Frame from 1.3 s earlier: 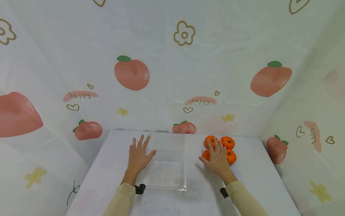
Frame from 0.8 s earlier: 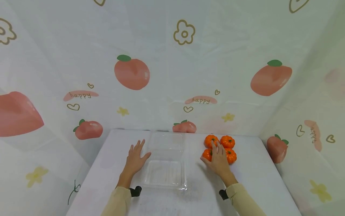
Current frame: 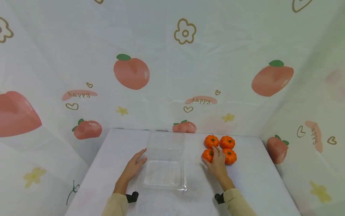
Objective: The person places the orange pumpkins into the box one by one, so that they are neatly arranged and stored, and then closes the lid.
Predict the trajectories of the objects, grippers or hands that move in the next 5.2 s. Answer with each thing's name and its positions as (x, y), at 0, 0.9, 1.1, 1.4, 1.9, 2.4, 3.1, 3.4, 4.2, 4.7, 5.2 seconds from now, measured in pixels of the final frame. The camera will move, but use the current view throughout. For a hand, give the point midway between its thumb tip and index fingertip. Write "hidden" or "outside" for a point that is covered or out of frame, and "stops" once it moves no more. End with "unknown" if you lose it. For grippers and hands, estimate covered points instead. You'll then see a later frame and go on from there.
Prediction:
small orange pumpkin: (208, 156) (208, 156) (208, 156) (209, 154) (204, 150) (200, 148) (192, 147) (187, 148) (178, 152) (174, 156) (170, 163)
right hand: (207, 155) (208, 157) (208, 156) (208, 155) (203, 150) (198, 148) (189, 148) (185, 148) (177, 152) (172, 155) (167, 162)

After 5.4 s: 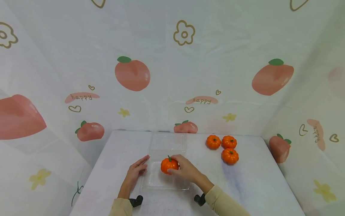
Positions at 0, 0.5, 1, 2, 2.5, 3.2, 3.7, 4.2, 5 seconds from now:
small orange pumpkin: (169, 166) (165, 172) (163, 176) (157, 179) (154, 179) (155, 178) (155, 175) (159, 170) (159, 171)
right hand: (167, 166) (162, 173) (160, 176) (156, 178) (155, 177) (155, 177) (156, 174) (160, 166) (169, 156)

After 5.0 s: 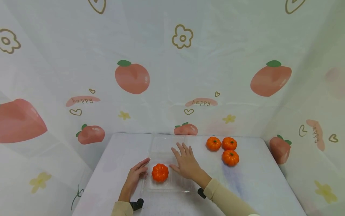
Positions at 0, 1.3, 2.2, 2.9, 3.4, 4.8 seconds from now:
small orange pumpkin: (213, 144) (213, 144) (213, 144) (212, 143) (210, 145) (200, 145)
right hand: (169, 158) (191, 147) (205, 142) (207, 143) (206, 147) (197, 145)

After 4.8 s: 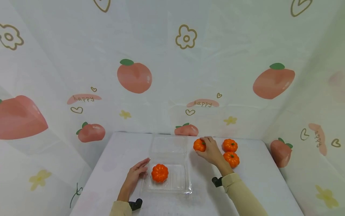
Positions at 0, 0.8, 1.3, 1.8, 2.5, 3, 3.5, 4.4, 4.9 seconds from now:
small orange pumpkin: (201, 146) (188, 151) (179, 158) (173, 164) (166, 173) (162, 176) (159, 181) (156, 182) (154, 182)
right hand: (197, 146) (184, 151) (173, 159) (168, 165) (161, 174) (158, 178) (156, 180) (156, 178) (156, 182)

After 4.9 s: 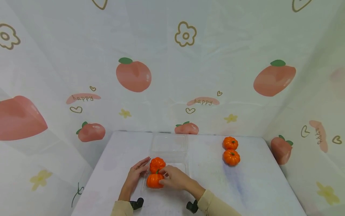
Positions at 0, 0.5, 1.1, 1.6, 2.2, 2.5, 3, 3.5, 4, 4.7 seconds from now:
right hand: (157, 180) (159, 172) (165, 164) (173, 160) (185, 157) (193, 154) (205, 151) (214, 150) (227, 149) (234, 154)

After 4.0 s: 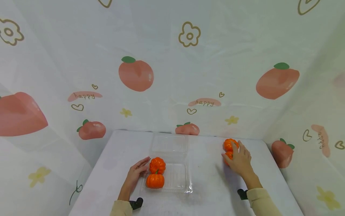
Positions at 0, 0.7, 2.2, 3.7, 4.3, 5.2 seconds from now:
small orange pumpkin: (231, 158) (232, 159) (230, 156) (212, 142) (201, 147) (189, 154)
right hand: (227, 151) (234, 156) (231, 156) (213, 143) (202, 148) (190, 155)

